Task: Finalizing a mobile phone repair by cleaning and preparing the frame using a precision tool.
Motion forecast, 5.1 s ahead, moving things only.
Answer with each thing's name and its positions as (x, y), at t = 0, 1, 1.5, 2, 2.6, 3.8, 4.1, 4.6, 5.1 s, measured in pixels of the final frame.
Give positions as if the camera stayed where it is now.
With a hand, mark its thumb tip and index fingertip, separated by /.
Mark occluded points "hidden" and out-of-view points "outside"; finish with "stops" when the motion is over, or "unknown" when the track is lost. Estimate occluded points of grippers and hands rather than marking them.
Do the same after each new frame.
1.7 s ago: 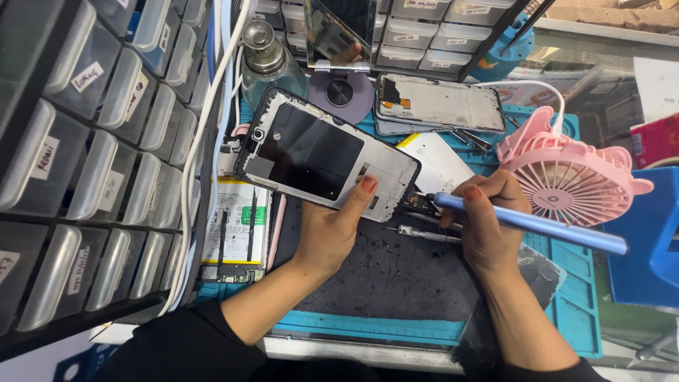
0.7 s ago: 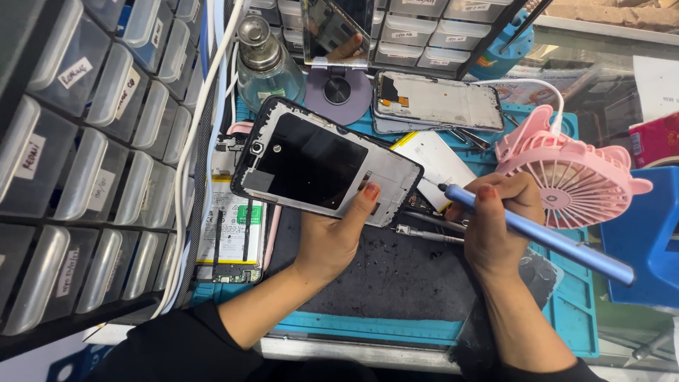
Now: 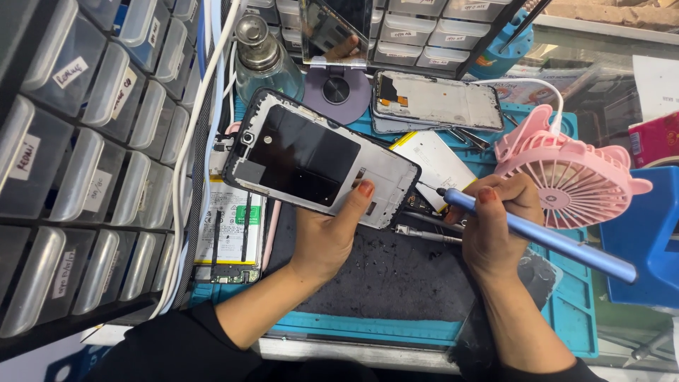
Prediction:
silver and black phone frame: (321, 159) (318, 159) (317, 158) (316, 157) (316, 157) (310, 155) stops
blue pen-shaped rotary tool: (533, 232) (530, 237) (532, 237) (534, 239) (531, 239) (522, 250) (519, 250) (522, 249) (513, 248)
right hand: (486, 189)/(489, 204) (486, 191)/(490, 204) (486, 192)/(489, 206) (483, 197)/(487, 211) (483, 196)/(487, 210) (468, 206)/(474, 220) (464, 207)/(471, 223) (470, 204)/(475, 220) (451, 213)/(461, 232)

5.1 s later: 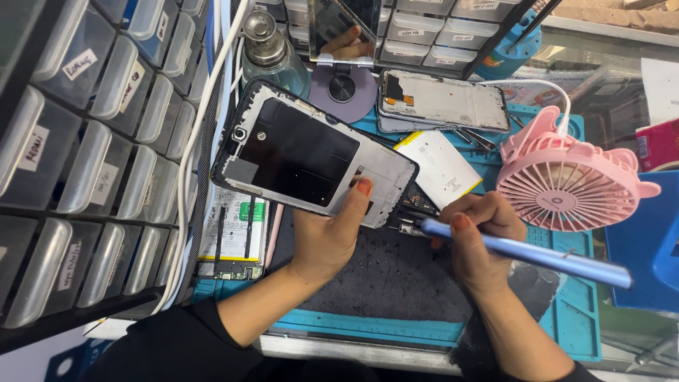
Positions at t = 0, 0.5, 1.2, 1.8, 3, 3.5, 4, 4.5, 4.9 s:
silver and black phone frame: (314, 154) (312, 157) (314, 163) (331, 214) (378, 267) (382, 276) (379, 244) stops
blue pen-shaped rotary tool: (520, 250) (518, 254) (519, 257) (484, 247) (482, 250) (452, 255) (567, 253) (574, 254) (568, 253)
left hand: (368, 187)/(359, 159) (372, 189)/(368, 172) (375, 190)/(375, 186) (412, 221)/(395, 171) (395, 224)/(422, 226) (394, 223)/(426, 235) (371, 199)/(430, 193) (373, 187)/(430, 194) (374, 186)/(428, 193)
right hand: (458, 214)/(467, 233) (460, 213)/(467, 230) (459, 214)/(466, 231) (423, 221)/(450, 188) (430, 205)/(447, 190) (445, 204)/(440, 197) (553, 211)/(506, 201) (514, 201)/(511, 221) (511, 198)/(511, 219)

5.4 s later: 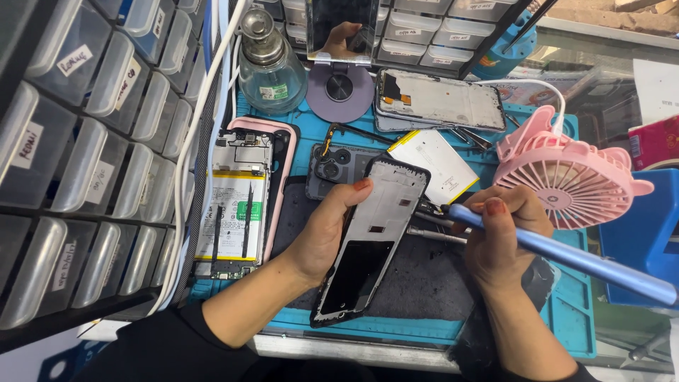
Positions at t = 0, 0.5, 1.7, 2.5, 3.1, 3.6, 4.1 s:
silver and black phone frame: (371, 239) (368, 234) (361, 223) (361, 221) (361, 221) (354, 215) (353, 213)
blue pen-shaped rotary tool: (556, 251) (543, 251) (533, 254) (527, 244) stops
left hand: (361, 185)/(397, 190) (345, 175)/(381, 176) (333, 165)/(369, 153) (326, 164)/(357, 156) (307, 170)/(329, 161) (307, 164)/(342, 153) (309, 153)/(366, 141)
right hand: (491, 203)/(483, 218) (482, 205)/(472, 221) (475, 211)/(466, 225) (462, 211)/(457, 227) stops

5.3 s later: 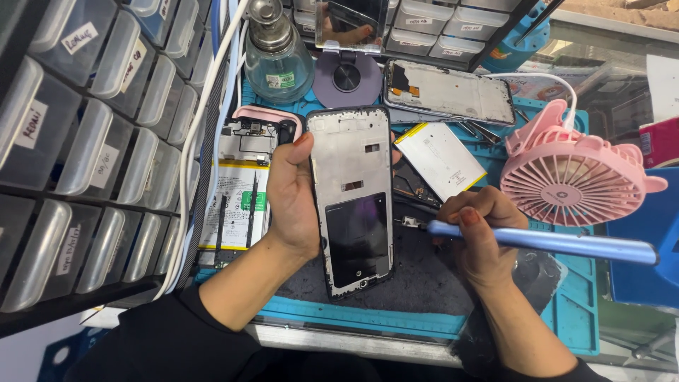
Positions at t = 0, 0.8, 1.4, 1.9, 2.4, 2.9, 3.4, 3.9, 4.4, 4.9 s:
silver and black phone frame: (353, 199) (355, 200) (351, 198) (352, 198) (346, 193) (344, 195) (344, 196) (335, 186) (321, 157) (340, 133)
blue pen-shaped rotary tool: (536, 240) (533, 242) (534, 247) (531, 243) (530, 239) (536, 242) (529, 236) (531, 236) (495, 239) (519, 240)
left hand: (309, 137)/(372, 122) (305, 145)/(347, 133) (306, 134)/(373, 120) (309, 137)/(372, 122) (298, 126)/(366, 119) (296, 120)/(364, 119) (295, 120)/(362, 117) (276, 116)/(353, 111) (286, 134)/(332, 100) (393, 200)/(408, 172)
right hand: (465, 210)/(468, 226) (461, 211)/(458, 228) (466, 213)/(465, 226) (461, 214)/(461, 228) (457, 216)/(457, 229) (467, 214)/(463, 225) (459, 217)/(458, 231) (456, 221)/(459, 235) (409, 219)/(429, 194) (489, 195)/(471, 170)

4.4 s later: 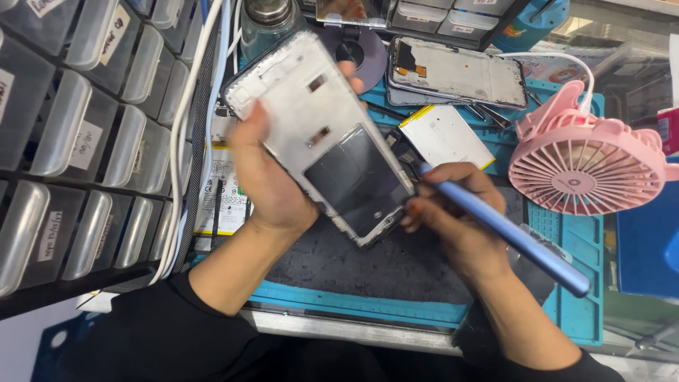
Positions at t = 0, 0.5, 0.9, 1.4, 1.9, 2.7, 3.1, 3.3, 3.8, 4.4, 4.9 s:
silver and black phone frame: (321, 140) (341, 114) (332, 108) (328, 103) (327, 103) (324, 104) (322, 102) (319, 101) (317, 98) (315, 99) (320, 101)
blue pen-shaped rotary tool: (503, 228) (529, 230) (568, 256) (565, 263) (554, 268) (533, 285) (534, 287) (529, 295) (528, 298) (547, 295) (547, 284)
left hand: (283, 115)/(333, 78) (397, 186)/(414, 157) (390, 180)/(403, 137) (387, 174)/(400, 147) (386, 174)/(398, 155) (381, 175)/(398, 157) (381, 173)/(395, 158) (380, 173)/(395, 158) (383, 169)/(399, 158) (388, 168)/(398, 148) (388, 176)/(395, 160)
right hand: (413, 207)/(434, 181) (499, 182)/(480, 156) (532, 211)/(503, 208) (514, 211)/(490, 210) (507, 216)/(487, 212) (494, 234)/(465, 225) (502, 240)/(465, 224) (485, 245)/(449, 234) (483, 249)/(443, 235) (511, 247)/(492, 230) (515, 240)/(490, 217)

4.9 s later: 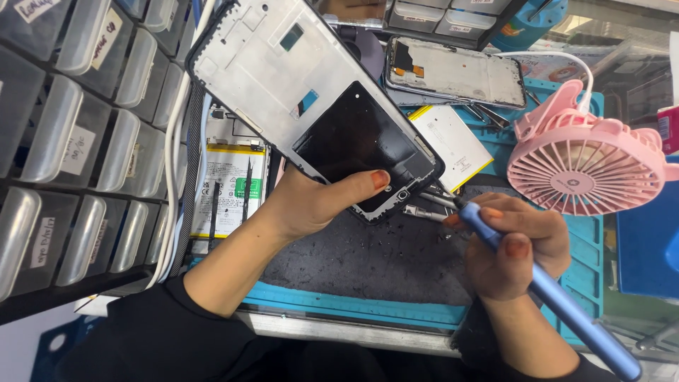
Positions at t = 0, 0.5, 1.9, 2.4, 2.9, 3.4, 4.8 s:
silver and black phone frame: (315, 103) (337, 110) (381, 134) (380, 131) (367, 122) (379, 130) (374, 126)
blue pen-shaped rotary tool: (544, 285) (572, 266) (566, 219) (567, 219) (574, 225) (568, 231) (569, 235)
left hand: (384, 177)/(391, 162) (383, 191)/(387, 187) (382, 187)/(390, 186) (377, 187)/(386, 181) (374, 181)/(370, 181) (380, 187)/(356, 192) (380, 183)/(384, 184)
right hand: (512, 241)/(487, 218) (534, 219)/(522, 204) (498, 186)/(485, 207) (503, 184)/(488, 203) (508, 186)/(495, 204) (500, 192)/(486, 209) (501, 196)/(487, 214)

